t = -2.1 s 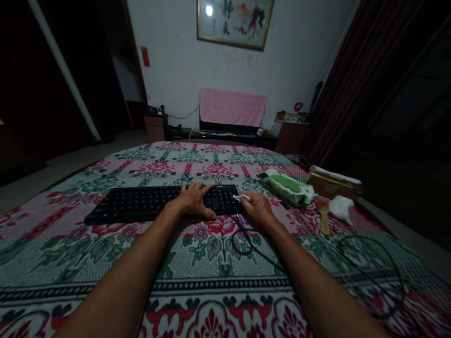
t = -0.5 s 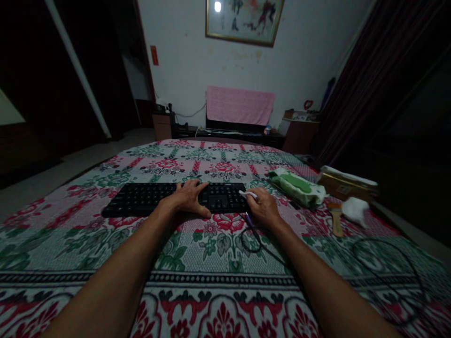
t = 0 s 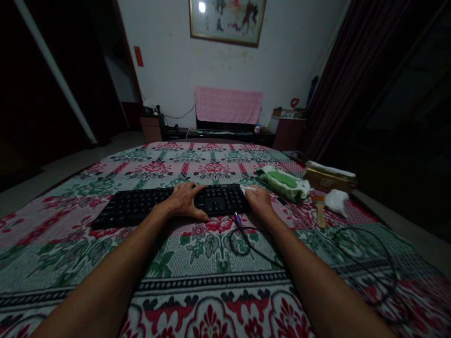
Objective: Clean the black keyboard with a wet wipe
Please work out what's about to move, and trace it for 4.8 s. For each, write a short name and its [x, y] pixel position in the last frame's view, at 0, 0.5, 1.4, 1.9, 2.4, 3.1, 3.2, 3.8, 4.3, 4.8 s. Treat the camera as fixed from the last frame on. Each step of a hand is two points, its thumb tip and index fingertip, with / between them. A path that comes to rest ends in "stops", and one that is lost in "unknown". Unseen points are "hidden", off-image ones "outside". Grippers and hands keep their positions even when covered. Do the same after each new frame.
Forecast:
small white wet wipe: [246, 190] [250, 191] [286, 196] [275, 200] [276, 194] [288, 180] [286, 179] [286, 183] stops
right hand: [248, 190]/[244, 191] [254, 191]/[250, 193] [290, 193]/[287, 190] [279, 195]/[277, 195] [284, 193]/[283, 186] [298, 180]/[293, 175] [295, 182]/[291, 180] [291, 194]/[288, 184] [287, 191]/[291, 180] [309, 179]/[304, 177]

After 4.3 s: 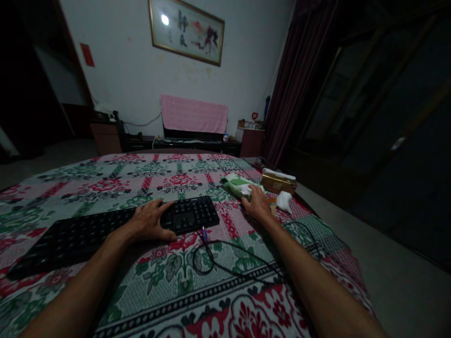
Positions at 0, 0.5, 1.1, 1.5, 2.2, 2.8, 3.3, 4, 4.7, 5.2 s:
white paper tissue: [280, 174] [280, 174] [279, 174] [276, 174] [271, 173] [281, 161] [258, 160] [194, 203] [180, 220] [179, 203]
left hand: [173, 236]/[172, 202] [178, 234]/[177, 202] [177, 234]/[176, 203] [177, 235]/[176, 202] [177, 235]/[176, 203] [178, 235]/[177, 202] [178, 235]/[176, 202] [177, 207]/[173, 185] [171, 203]/[175, 196] [169, 195]/[165, 194]
right hand: [245, 197]/[248, 187] [262, 185]/[259, 183] [273, 179]/[275, 176] [272, 181]/[275, 181] [274, 178]/[275, 179] [284, 163]/[284, 160] [269, 158]/[265, 158] [202, 186]/[192, 189] [193, 190]/[184, 201] [188, 200]/[185, 194]

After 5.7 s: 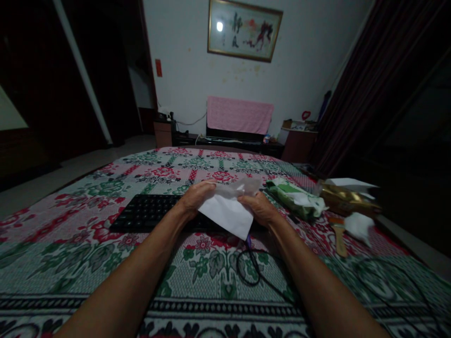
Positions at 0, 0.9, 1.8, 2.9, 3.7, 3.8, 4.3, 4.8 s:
white paper tissue: [230, 207] [225, 202] [226, 205] [226, 192] [228, 200] [229, 200] [228, 199] [226, 193]
left hand: [217, 188]/[219, 183] [213, 190]/[208, 175] [218, 183]/[220, 185] [220, 187]/[221, 183] [212, 193]/[215, 192] [212, 194]/[215, 193] [218, 187]/[220, 183] [223, 192]/[224, 186]
right hand: [240, 200]/[238, 194] [242, 193]/[240, 183] [243, 187]/[241, 187] [234, 194]/[231, 187] [247, 180]/[229, 188] [243, 182]/[227, 190] [232, 196]/[231, 192] [234, 190]/[231, 188]

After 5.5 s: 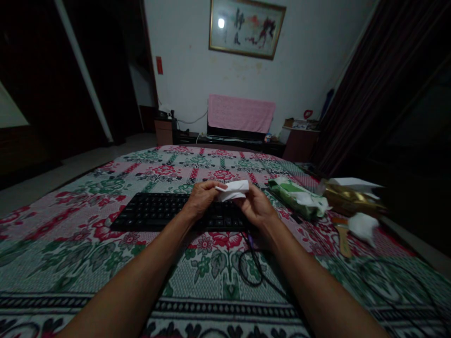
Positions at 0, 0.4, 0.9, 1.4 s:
white paper tissue: [232, 191] [228, 183] [235, 187] [241, 190]
left hand: [223, 190]/[226, 189] [215, 185]/[222, 182] [219, 195]/[229, 192] [211, 191]/[212, 189]
right hand: [245, 183]/[241, 182] [245, 181]/[231, 181] [233, 187]/[232, 186] [244, 191]/[238, 192]

